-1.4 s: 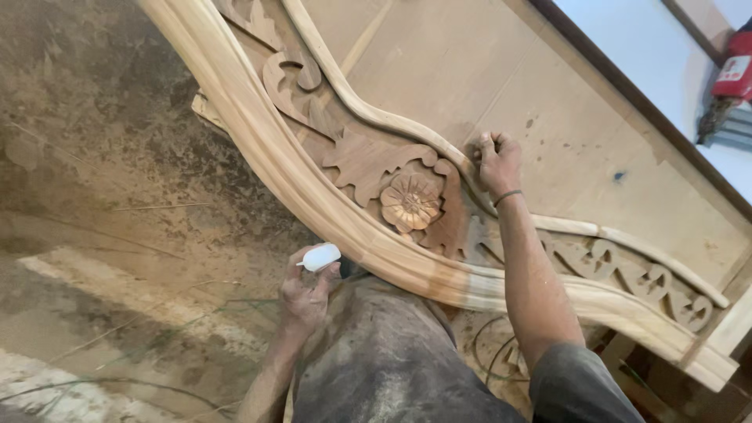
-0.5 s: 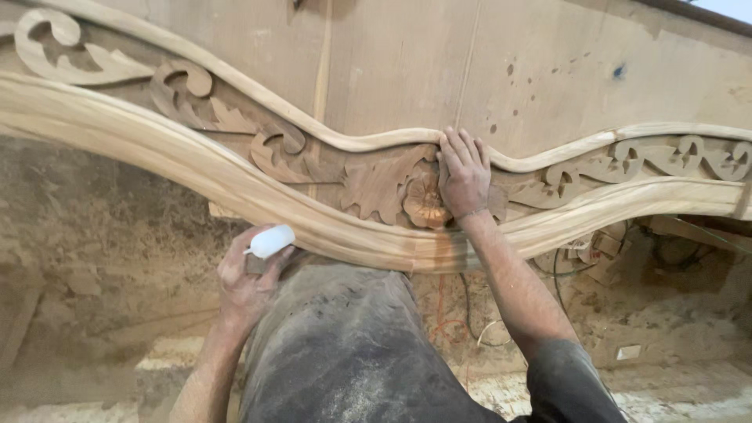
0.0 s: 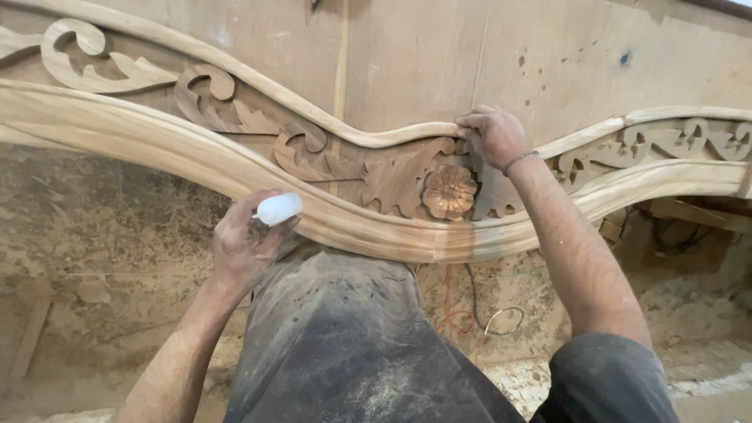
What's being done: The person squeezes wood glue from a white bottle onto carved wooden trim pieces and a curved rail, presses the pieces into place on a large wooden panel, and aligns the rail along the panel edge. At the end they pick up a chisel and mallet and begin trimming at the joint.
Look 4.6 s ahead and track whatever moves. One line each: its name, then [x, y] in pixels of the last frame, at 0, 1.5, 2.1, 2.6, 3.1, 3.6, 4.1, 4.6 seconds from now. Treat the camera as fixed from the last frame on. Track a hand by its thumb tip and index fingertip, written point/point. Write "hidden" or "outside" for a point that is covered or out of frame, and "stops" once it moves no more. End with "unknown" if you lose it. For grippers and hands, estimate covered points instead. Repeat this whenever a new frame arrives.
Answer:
white glue bottle: [278, 209] [309, 209] [289, 218] [279, 225] [315, 209] [421, 194] [489, 189] [427, 205]
left hand: [292, 218]/[274, 196] [331, 216]/[317, 196] [309, 226]/[289, 199] [302, 232]/[286, 210] [330, 221]/[317, 199] [446, 167]/[436, 147] [498, 165]/[490, 145] [441, 211]/[424, 194]
right hand: [463, 132]/[461, 126] [457, 142]/[459, 127] [438, 162]/[470, 127] [431, 160]/[465, 128] [519, 178]/[519, 179] [720, 107]/[729, 109] [729, 67]/[735, 64] [588, 93]/[584, 102]

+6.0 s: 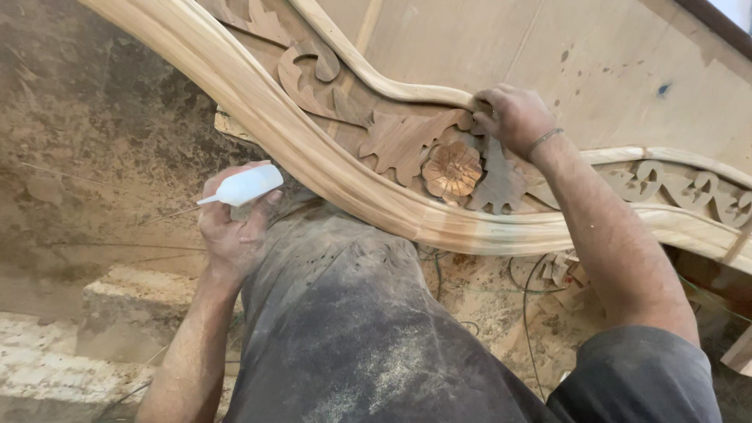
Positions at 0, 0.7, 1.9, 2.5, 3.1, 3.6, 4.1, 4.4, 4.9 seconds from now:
white glue bottle: [248, 186] [267, 178] [267, 180] [334, 195] [358, 222] [378, 207] [384, 230] [434, 198] [529, 150]
left hand: [278, 192]/[253, 170] [295, 188]/[272, 164] [293, 190]/[270, 167] [353, 201]/[334, 180] [375, 224]/[355, 208] [395, 209]/[379, 189] [385, 227]/[376, 212] [445, 198]/[432, 180] [409, 166]/[394, 154]
right hand: [477, 114]/[481, 102] [472, 118]/[486, 104] [478, 116]/[482, 99] [471, 121]/[468, 105] [479, 124]/[487, 103] [526, 94]/[526, 101] [530, 126]/[534, 128] [509, 166]/[508, 140] [518, 160]/[529, 141]

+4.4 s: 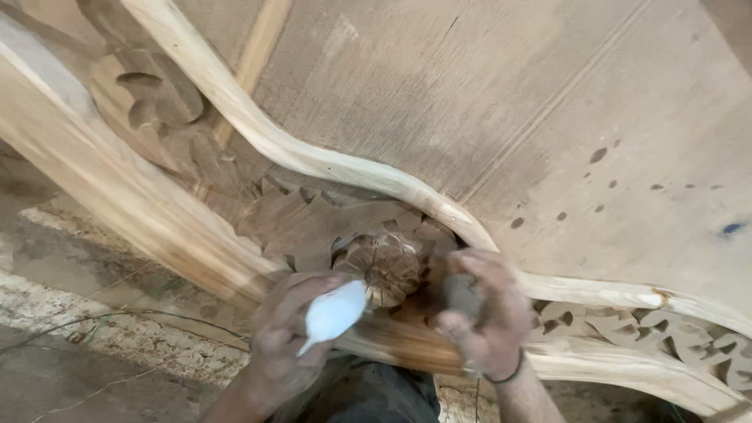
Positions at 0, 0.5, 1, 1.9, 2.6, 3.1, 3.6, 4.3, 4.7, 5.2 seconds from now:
white glue bottle: [335, 311] [499, 266] [486, 245] [481, 246] [478, 246] [476, 247] [501, 242] [489, 255] stops
left hand: [351, 314]/[342, 281] [322, 247]/[306, 224] [295, 237]/[282, 226] [294, 238]/[282, 227] [294, 237]/[283, 227] [298, 235]/[286, 225] [295, 238]/[282, 227] [289, 247]/[279, 238] [290, 247]/[279, 242] [285, 248]/[275, 245]
right hand: [448, 305]/[463, 260] [479, 274]/[504, 251] [467, 252]/[492, 226] [464, 251]/[487, 228] [460, 252]/[484, 230] [459, 252]/[484, 229] [483, 248]/[500, 226] [471, 260]/[490, 235] stops

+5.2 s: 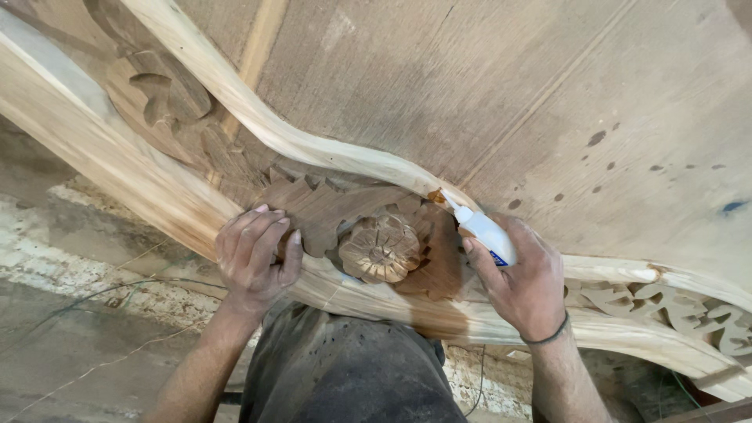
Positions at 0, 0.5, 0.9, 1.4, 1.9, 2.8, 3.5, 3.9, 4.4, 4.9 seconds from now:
white glue bottle: [485, 236] [519, 239] [505, 241] [491, 242] [491, 240] [535, 239] [543, 231] [487, 205] [112, 210] [107, 119]
left hand: [294, 227]/[285, 225] [291, 231]/[282, 228] [291, 234]/[282, 233] [291, 234]/[283, 233] [293, 233]/[285, 233] [292, 236]/[282, 233] [303, 237]/[291, 227] [318, 249]/[310, 219] [127, 231]/[110, 182] [110, 142]/[95, 92]
right hand: [469, 242]/[489, 219] [501, 244]/[520, 223] [486, 245]/[507, 222] [471, 249]/[487, 221] [471, 245]/[486, 220] [522, 251]/[550, 234] [524, 247]/[553, 227] [473, 213]/[504, 192] [97, 230]/[107, 198] [89, 143]/[123, 110]

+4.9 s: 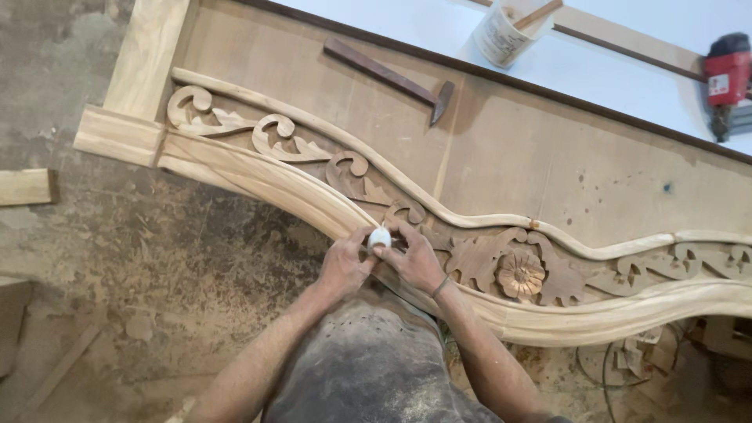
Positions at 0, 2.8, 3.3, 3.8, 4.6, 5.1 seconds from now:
white glue bottle: [380, 239] [310, 182] [252, 137] [268, 144] stops
left hand: [378, 251]/[373, 229] [322, 180]/[302, 178] [267, 139]/[249, 130] [279, 149]/[261, 139] [282, 151]/[265, 140] [283, 153]/[267, 142]
right hand: [376, 249]/[385, 233] [661, 121]/[652, 131] [400, 165]/[401, 173] [374, 171]/[376, 168] [369, 166]/[375, 163] [377, 158]/[381, 161]

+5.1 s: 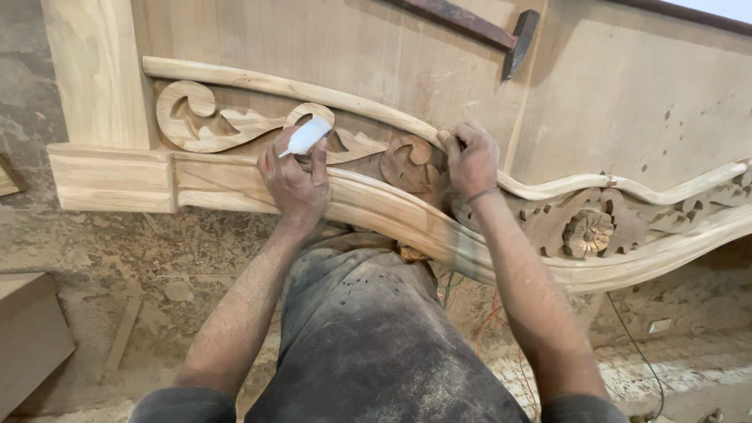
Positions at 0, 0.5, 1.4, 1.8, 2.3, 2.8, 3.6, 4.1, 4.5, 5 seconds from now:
right hand: [439, 127]/[443, 129] [443, 133]/[439, 126] [437, 144]/[443, 128] [438, 150]/[437, 128] [431, 135]/[431, 132] [434, 144]/[434, 131] [439, 142]/[441, 124] [436, 143]/[438, 122] [437, 140]/[434, 121] [444, 141]/[446, 125]

